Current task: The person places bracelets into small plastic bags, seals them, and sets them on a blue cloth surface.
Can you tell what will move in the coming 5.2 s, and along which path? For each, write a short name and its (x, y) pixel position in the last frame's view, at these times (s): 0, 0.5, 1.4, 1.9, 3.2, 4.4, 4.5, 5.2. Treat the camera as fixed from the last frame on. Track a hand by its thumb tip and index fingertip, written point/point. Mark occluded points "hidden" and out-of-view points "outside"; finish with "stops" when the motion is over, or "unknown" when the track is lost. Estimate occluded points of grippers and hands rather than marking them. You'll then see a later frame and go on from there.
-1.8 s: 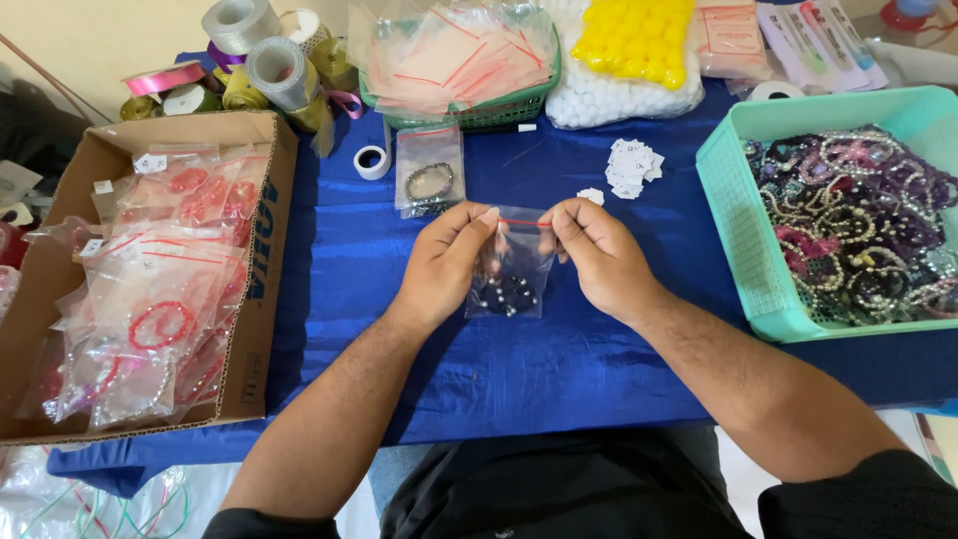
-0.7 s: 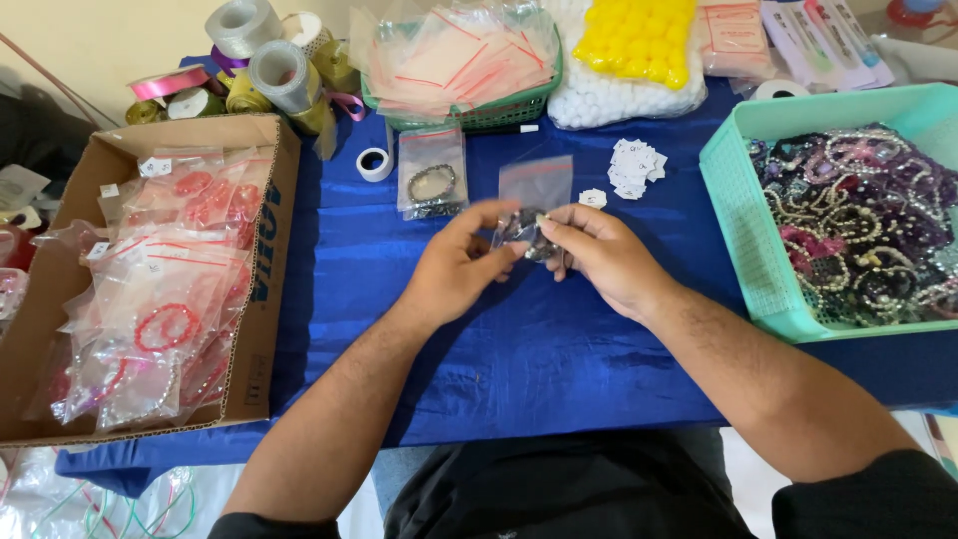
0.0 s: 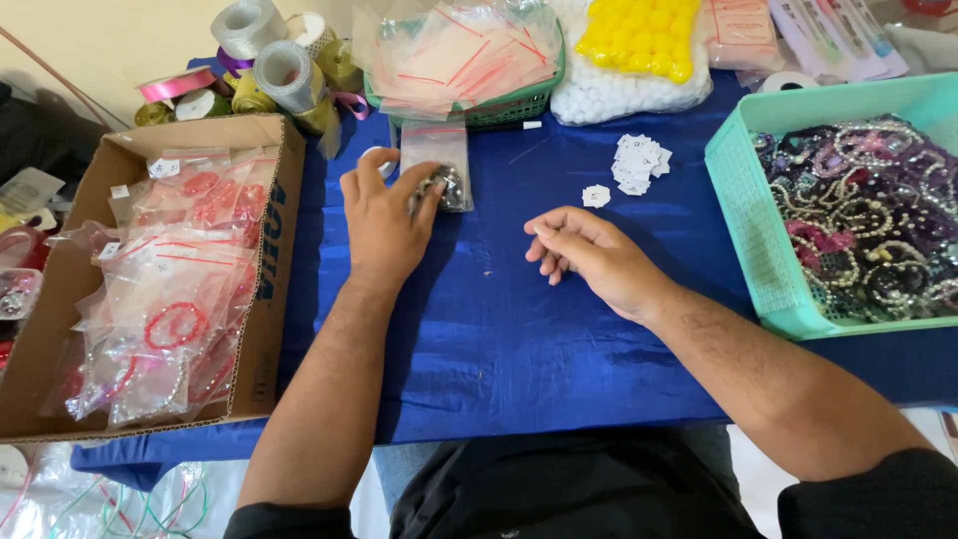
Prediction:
black bracelet with silver beads and a white pearl: hidden hidden hidden hidden hidden hidden (909, 231) outside
left hand: (438, 189)/(432, 164) (444, 191)/(436, 170) (452, 194)/(439, 172) (459, 200)/(441, 172) (499, 222)/(458, 153) (510, 269)/(499, 249) stops
right hand: (548, 230)/(529, 236) (543, 234)/(525, 247) (541, 235)/(523, 253) (542, 233)/(524, 255) (538, 241)/(520, 261) (874, 178)/(866, 177) (896, 243)/(885, 225) outside

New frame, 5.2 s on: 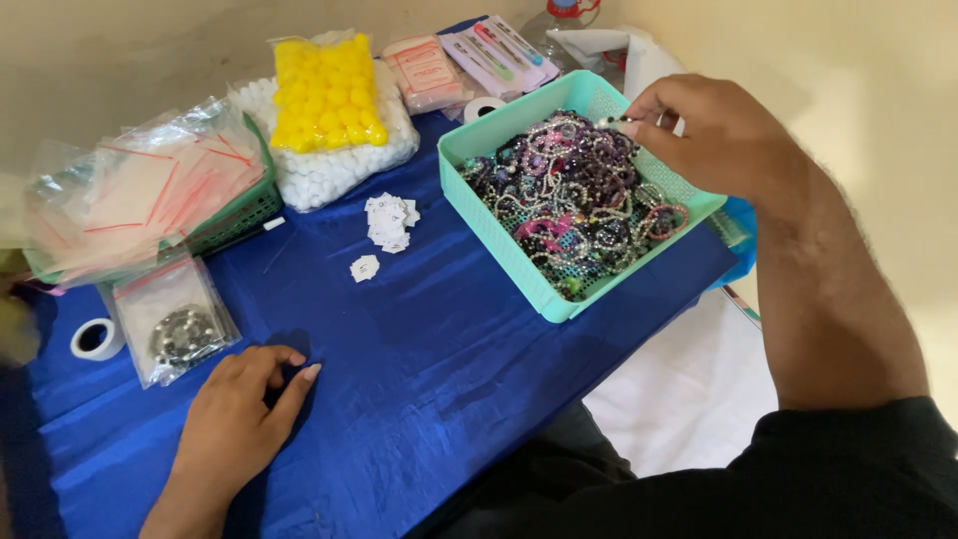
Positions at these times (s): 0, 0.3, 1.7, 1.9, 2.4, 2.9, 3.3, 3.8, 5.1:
black bracelet with silver beads and a white pearl: (617, 126) (497, 150) (310, 377) (311, 390) (287, 410) stops
thin purple beaded bracelet: hidden hidden (301, 359) (291, 355) (291, 354) (327, 339) (531, 165) hidden hidden
left hand: (311, 376)/(293, 363) (312, 375)/(295, 360) (271, 351)/(274, 343) (256, 344)/(264, 338) (247, 345)/(258, 331) (265, 357)/(280, 338) (310, 384)/(302, 361) (311, 381)/(299, 375) (157, 202)/(127, 191)
right hand: (632, 133)/(635, 120) (535, 150)/(541, 132) (354, 348)/(353, 339) (358, 363)/(361, 357) (328, 339)/(324, 320) (343, 319)/(359, 315) (529, 157)/(535, 169) (559, 162)/(583, 148) (307, 393)/(305, 362)

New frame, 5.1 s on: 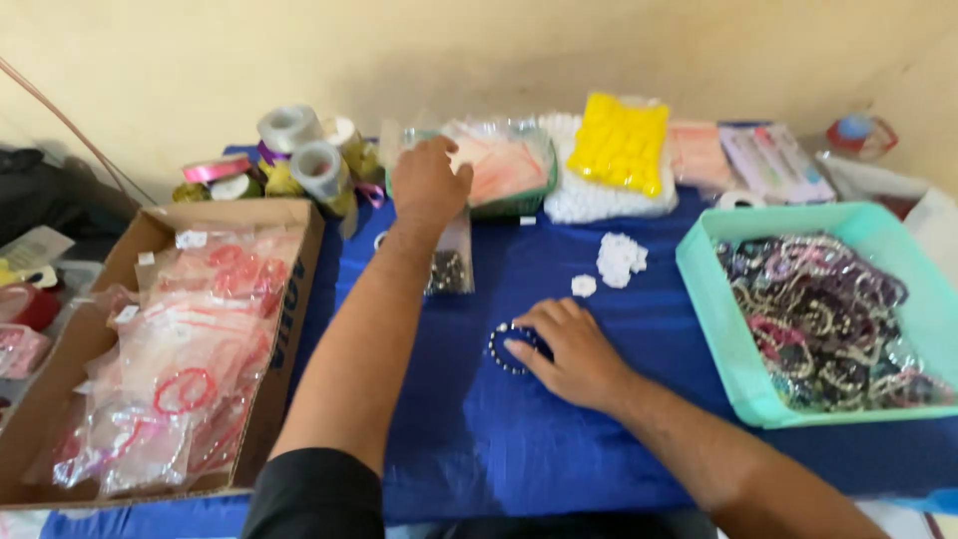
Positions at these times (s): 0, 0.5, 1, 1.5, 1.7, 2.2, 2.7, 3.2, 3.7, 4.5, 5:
black bracelet with silver beads and a white pearl: (513, 347) (513, 347) (513, 347) (513, 347) (513, 347) (513, 347) (513, 347) (513, 347) (526, 333) (537, 319) (501, 354)
small clear zip bag with red seal: hidden (449, 162) (469, 120) (527, 285) (516, 280) (521, 353) (505, 354) (507, 344) (492, 339) (496, 339) (501, 351)
left hand: (467, 162)/(453, 146) (462, 171)/(458, 174) (468, 125)/(459, 128) (508, 293)/(509, 289) (511, 315)/(507, 305) (534, 349)/(519, 304) (506, 320)/(503, 332) (494, 308)/(503, 324) (491, 304)/(495, 312) (504, 331)/(503, 318) (507, 337)/(509, 320)
right hand: (514, 349)/(518, 325) (509, 348)/(515, 328) (512, 337)/(516, 318) (563, 284)/(539, 291) (556, 284)/(537, 289) (526, 343)/(515, 337) (534, 321)/(537, 337) (560, 302)/(541, 313) (530, 347)/(538, 318) (535, 337)/(526, 290) (537, 328)/(525, 317)

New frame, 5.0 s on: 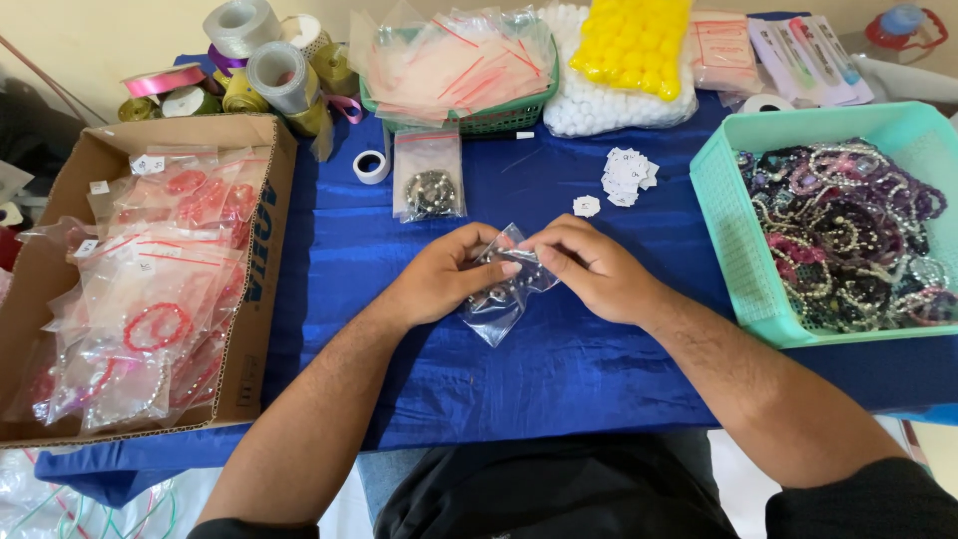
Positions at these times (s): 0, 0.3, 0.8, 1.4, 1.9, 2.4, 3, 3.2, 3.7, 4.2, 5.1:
black bracelet with silver beads and a white pearl: (503, 287) (508, 297) (513, 291) (512, 299) (516, 305) (522, 308) (521, 314) (531, 310) (536, 318) (531, 316) (523, 301)
small clear zip bag with red seal: (503, 286) (507, 293) (513, 280) (510, 286) (515, 289) (521, 294) (522, 300) (529, 297) (535, 303) (530, 303) (522, 286)
left hand: (509, 271)/(511, 253) (510, 273)/(516, 254) (516, 285)/(516, 265) (505, 259)/(510, 254) (500, 247)/(503, 253) (508, 262)/(518, 258) (512, 263)/(516, 267) (507, 256)/(522, 260) (510, 261)/(526, 265) (513, 259)/(517, 266) (497, 246)/(503, 252)
right hand: (541, 261)/(528, 250) (529, 296)/(514, 270) (545, 257)/(541, 211) (546, 250)/(547, 256) (546, 251)/(547, 257) (542, 262)/(547, 266) (538, 264)/(542, 269) (542, 262)/(546, 265) (535, 266)/(537, 269) (535, 266)/(537, 268) (549, 244)/(546, 250)

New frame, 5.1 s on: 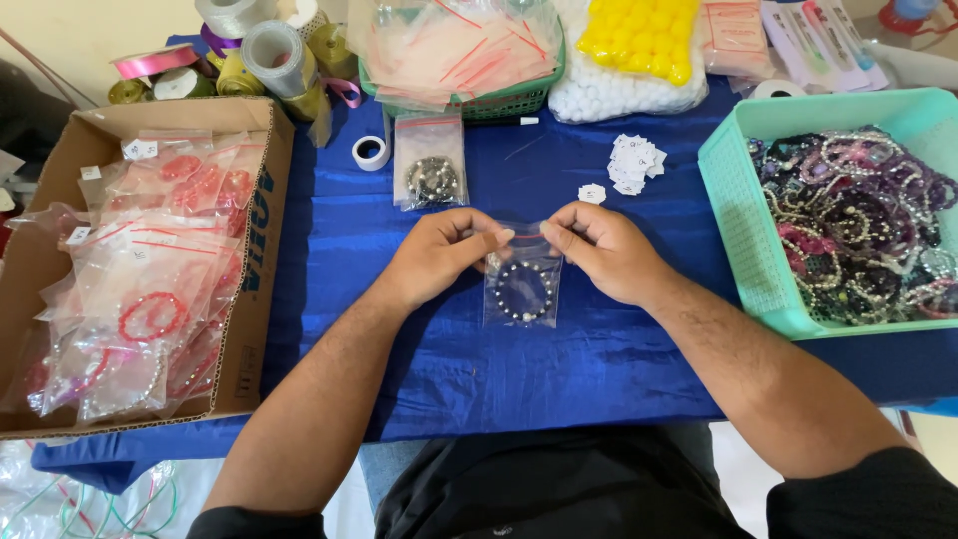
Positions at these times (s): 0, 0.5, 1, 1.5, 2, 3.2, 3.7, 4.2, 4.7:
black bracelet with silver beads and a white pearl: (524, 290) (528, 286) (529, 286) (524, 295) (526, 291) (491, 174) stops
small clear zip bag with red seal: (522, 275) (527, 268) (527, 268) (522, 278) (525, 276) (490, 162) stops
left hand: (497, 234)/(504, 241) (493, 228)/(496, 238) (492, 227)/(495, 238) (504, 239)/(503, 240) (508, 243)/(499, 223) (449, 194)/(436, 183) (450, 201)/(445, 198) (458, 216)/(451, 211) (458, 220)/(449, 212)
right hand: (550, 233)/(547, 239) (555, 226)/(558, 233) (554, 223)/(561, 232) (551, 230)/(557, 240) (551, 230)/(562, 208) (486, 202)/(488, 163) (582, 227)/(588, 173) (798, 197)/(781, 187) (771, 248)/(773, 227)

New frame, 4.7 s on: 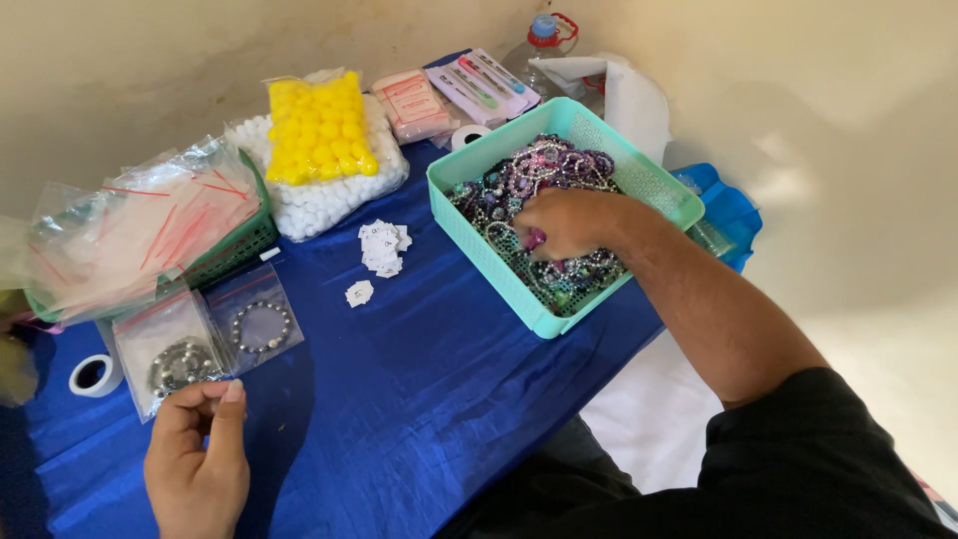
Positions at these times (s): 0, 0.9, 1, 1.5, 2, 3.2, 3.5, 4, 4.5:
black bracelet with silver beads: hidden hidden hidden (584, 176) (528, 173) (313, 412) (316, 427) stops
left hand: (235, 393)/(224, 388) (236, 393)/(222, 388) (235, 394)/(222, 389) (235, 396)/(222, 391) (260, 380)/(253, 377) (308, 412)/(298, 403) (243, 349)/(241, 347) (190, 241)/(173, 237) (180, 226)/(175, 240)
right hand: (534, 265)/(528, 247) (598, 178)/(591, 161) (592, 186)/(578, 173) (582, 187)/(590, 174) (544, 163)/(549, 153) (336, 424)/(324, 385) (330, 417)/(326, 385) (336, 428)/(333, 399) (335, 425)/(333, 397)

